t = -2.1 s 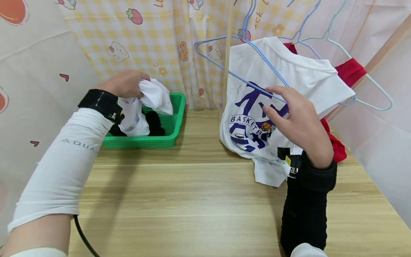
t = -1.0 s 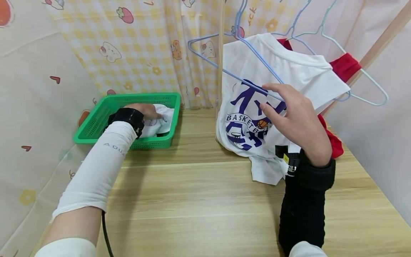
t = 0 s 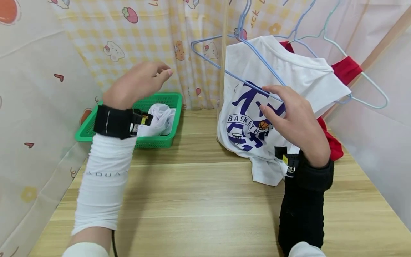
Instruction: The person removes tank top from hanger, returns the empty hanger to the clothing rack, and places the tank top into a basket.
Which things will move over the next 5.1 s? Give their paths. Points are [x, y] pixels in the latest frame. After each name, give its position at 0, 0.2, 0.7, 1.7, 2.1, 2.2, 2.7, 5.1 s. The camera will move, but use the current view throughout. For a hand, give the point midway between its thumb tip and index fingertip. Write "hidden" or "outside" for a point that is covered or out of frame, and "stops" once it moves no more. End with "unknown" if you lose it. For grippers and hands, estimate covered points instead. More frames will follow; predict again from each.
blue wire hanger: [297, 41] [297, 41] [297, 41] [297, 41] [297, 41] [297, 41] [286, 42] hidden
left hand: [169, 70] [174, 74] [187, 98] [188, 103] [188, 104] [188, 104] [190, 106] [194, 108]
right hand: [261, 97] [259, 97] [254, 99] [309, 70] [328, 66] [327, 68] [314, 71] unknown

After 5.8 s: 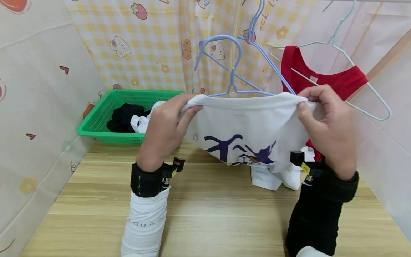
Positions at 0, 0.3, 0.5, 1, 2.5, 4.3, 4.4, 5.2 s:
white basketball print T-shirt: [247, 136] [230, 136] [226, 139] [225, 149] [233, 142] [234, 171] stops
blue wire hanger: [233, 94] [219, 92] [220, 95] [245, 110] [293, 84] [365, 84] [362, 86] [298, 90]
left hand: [198, 103] [183, 100] [184, 103] [209, 114] [188, 98] [195, 115] [195, 115] [192, 116]
right hand: [300, 99] [280, 102] [269, 104] [234, 110] [315, 86] outside outside [321, 85]

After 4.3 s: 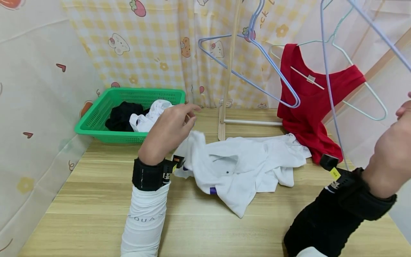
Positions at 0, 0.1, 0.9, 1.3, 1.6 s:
blue wire hanger: [366, 82] [363, 84] [299, 88] [299, 60] hidden
right hand: outside outside [322, 83] [308, 42] unknown

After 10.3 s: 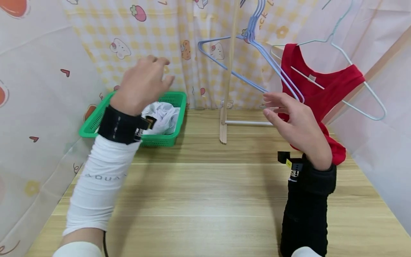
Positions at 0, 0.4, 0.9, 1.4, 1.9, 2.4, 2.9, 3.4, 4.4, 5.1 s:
red tank top: [316, 102] [316, 102] [316, 102] [316, 102] [316, 102] [316, 102] [295, 101] [301, 95] hidden [300, 140]
pale mint wire hanger: [329, 68] [329, 68] [329, 68] [329, 68] [329, 68] [329, 68] [313, 64] [332, 55] hidden [300, 126]
left hand: [167, 68] [189, 82] [205, 99] [205, 103] [204, 103] stops
right hand: [262, 104] [249, 105] [238, 108] [252, 101] [332, 73] [353, 74] [340, 75] [358, 71] unknown

